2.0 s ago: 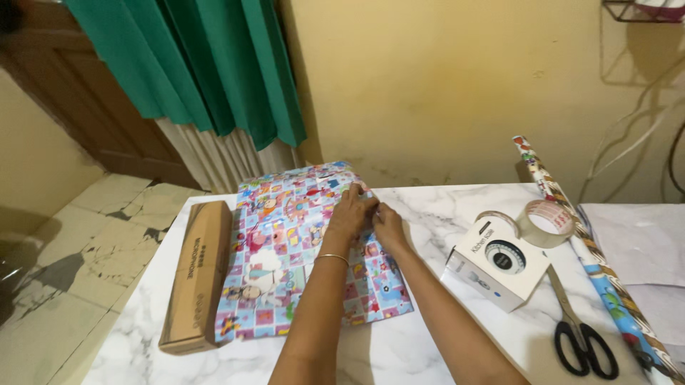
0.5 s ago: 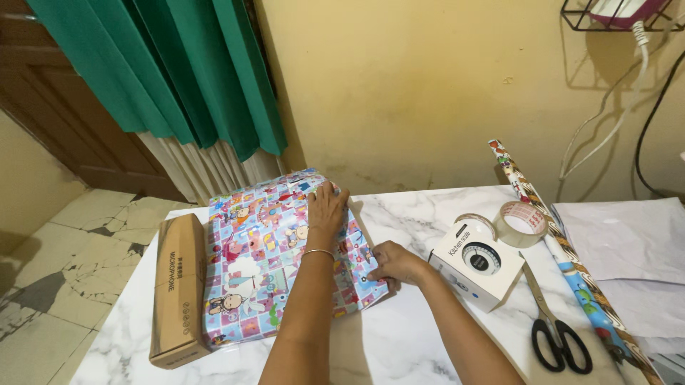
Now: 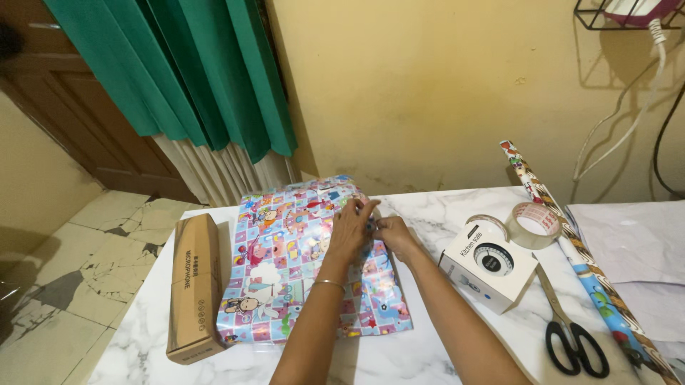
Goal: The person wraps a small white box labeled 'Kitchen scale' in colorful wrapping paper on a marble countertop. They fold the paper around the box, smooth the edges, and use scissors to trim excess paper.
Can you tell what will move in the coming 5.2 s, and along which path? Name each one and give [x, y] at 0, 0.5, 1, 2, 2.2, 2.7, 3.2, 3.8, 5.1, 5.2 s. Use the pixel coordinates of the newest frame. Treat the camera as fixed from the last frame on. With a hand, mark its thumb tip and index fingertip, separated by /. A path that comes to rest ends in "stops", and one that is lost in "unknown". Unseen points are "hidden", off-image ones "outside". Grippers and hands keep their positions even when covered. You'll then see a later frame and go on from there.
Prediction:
colorful cartoon wrapping paper sheet: [305, 265] [308, 267] [310, 263] [314, 269] [312, 272] [309, 266] [313, 269] [317, 288] [327, 286] [327, 286]
black-handled scissors: [563, 322] [563, 322] [563, 322] [563, 322] [563, 322] [563, 322] [563, 322] [563, 322] [546, 264] [503, 247]
left hand: [369, 228]/[375, 209] [376, 240]/[380, 233] [379, 253]/[384, 245] [386, 255]/[391, 245] [385, 240]/[389, 230] [385, 240]/[388, 233] [371, 215]/[372, 195] [406, 243]/[394, 222] [498, 217]/[495, 213] [474, 213]/[491, 217]
right hand: [371, 233]/[369, 232] [376, 217]/[373, 219] [367, 208]/[373, 210] [375, 176]/[378, 179] [372, 175]/[374, 176] [384, 146]/[383, 148] [375, 217]/[380, 199] [417, 216]/[421, 202] [516, 223]/[519, 207] [484, 210]/[486, 202]

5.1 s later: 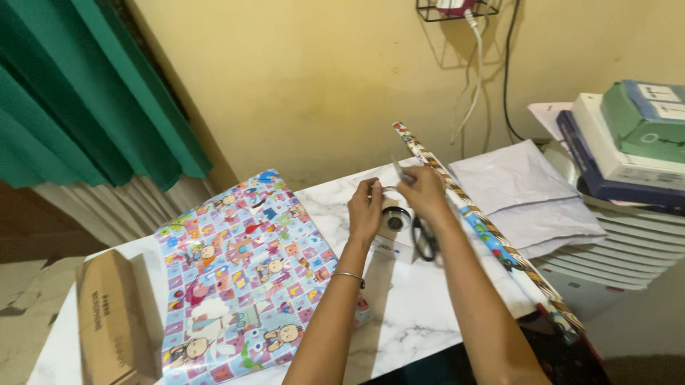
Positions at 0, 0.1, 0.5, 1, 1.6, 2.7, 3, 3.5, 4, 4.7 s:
colorful cartoon wrapping paper sheet: [252, 283] [252, 283] [252, 283] [247, 276] [217, 256] [210, 205] [210, 205] [222, 228] [215, 243] [222, 236]
black-handled scissors: [414, 209] [383, 204] [328, 222] [321, 207] [306, 209] [351, 197] [352, 201] [343, 210] [331, 226] [311, 234]
left hand: [381, 182]/[381, 179] [362, 182]/[379, 184] [324, 199]/[335, 203] [311, 232]/[317, 220] [275, 206]/[276, 203] [246, 158]/[248, 153] [248, 159]/[250, 154] [275, 185]/[274, 179] [304, 226]/[294, 200] [307, 250]/[283, 215]
right hand: [397, 184]/[398, 171] [372, 179]/[373, 172] [326, 206]/[328, 193] [328, 221]/[330, 206] [306, 229]/[313, 212] [364, 194]/[345, 212] [364, 198]/[345, 218] [357, 200]/[341, 224] [341, 214]/[323, 238] [322, 221]/[305, 250]

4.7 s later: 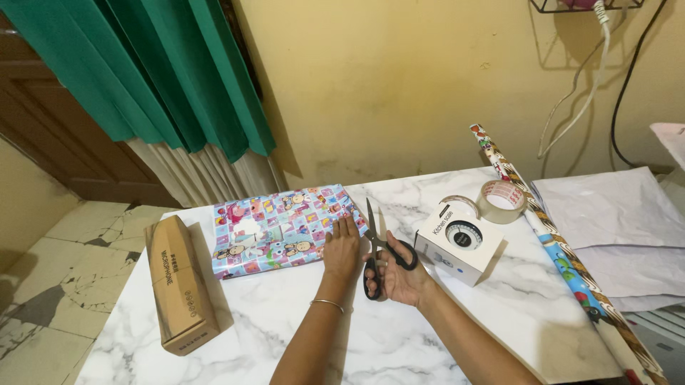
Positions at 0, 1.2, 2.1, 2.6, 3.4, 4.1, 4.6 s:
black-handled scissors: [378, 244] [377, 240] [374, 231] [370, 229] [366, 228] [366, 226] [364, 222]
left hand: [367, 256]/[348, 215] [361, 247]/[347, 221] [362, 246]/[349, 224] [360, 245]/[346, 226] [363, 245]/[344, 230] [363, 249]/[346, 233] [352, 254]/[342, 232]
right hand: [392, 232]/[368, 259] [393, 225]/[369, 252] [390, 213]/[362, 242] [386, 211]/[359, 240] [376, 211]/[359, 236] [379, 207]/[357, 230] [381, 199]/[355, 224]

